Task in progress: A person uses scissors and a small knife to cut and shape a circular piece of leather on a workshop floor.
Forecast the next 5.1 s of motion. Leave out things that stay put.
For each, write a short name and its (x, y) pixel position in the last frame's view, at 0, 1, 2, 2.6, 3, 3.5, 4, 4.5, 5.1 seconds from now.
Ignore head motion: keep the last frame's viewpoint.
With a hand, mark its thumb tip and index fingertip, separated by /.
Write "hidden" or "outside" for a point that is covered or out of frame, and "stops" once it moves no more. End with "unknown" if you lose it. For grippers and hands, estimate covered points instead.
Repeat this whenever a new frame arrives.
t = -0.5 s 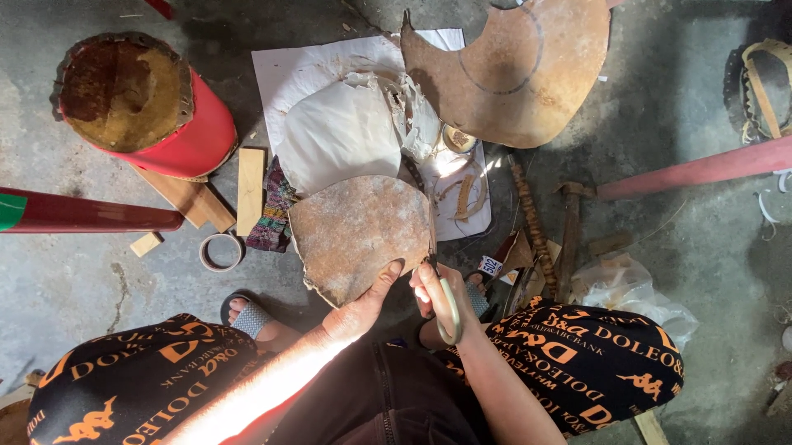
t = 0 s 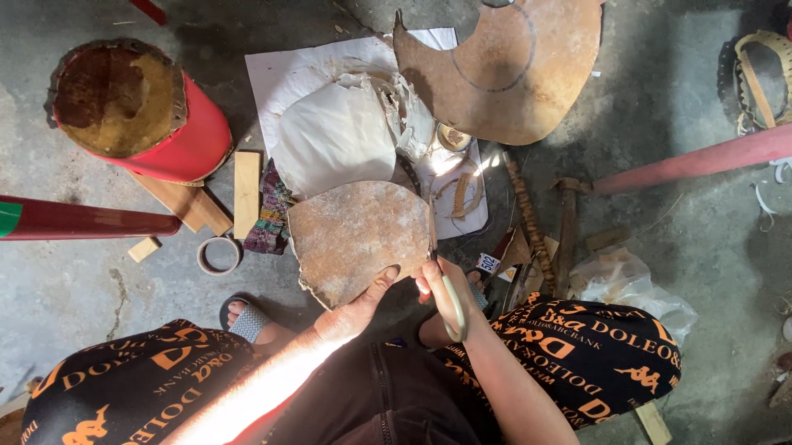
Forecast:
small rounded leather piece: (359, 239) (364, 239) (366, 240) (368, 243) (366, 241) (309, 199) (338, 223) (358, 241) (357, 233)
large scissors with pale green handles: (437, 263) (441, 263) (444, 264) (445, 261) (471, 233) (418, 174) (400, 174) (408, 200) (408, 196)
left hand: (356, 255)/(384, 254) (369, 258)/(388, 257) (388, 267)/(396, 263) (395, 277)/(397, 269) (395, 283)/(393, 274) (325, 268)/(326, 237) (314, 248)/(314, 229) (319, 255)/(308, 227) (313, 248)/(308, 233)
right hand: (426, 259)/(418, 284) (425, 254)/(422, 287) (427, 258)/(424, 282) (430, 254)/(430, 286) (457, 237)/(443, 252) (391, 214)/(397, 177) (379, 206)/(387, 188) (399, 236)/(401, 220) (400, 230)/(400, 215)

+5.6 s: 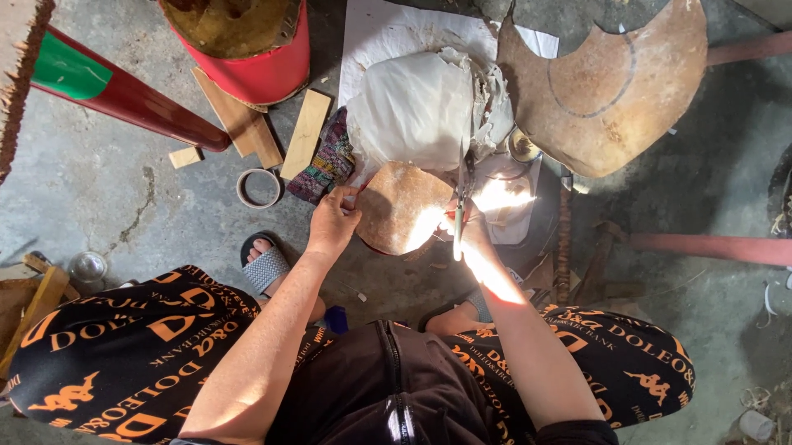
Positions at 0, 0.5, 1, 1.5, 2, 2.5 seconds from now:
left hand: (356, 213)/(354, 192) (364, 219)/(350, 190) (364, 217)/(348, 186) (364, 220)/(352, 174) (408, 234)/(404, 192) (417, 233)/(411, 193)

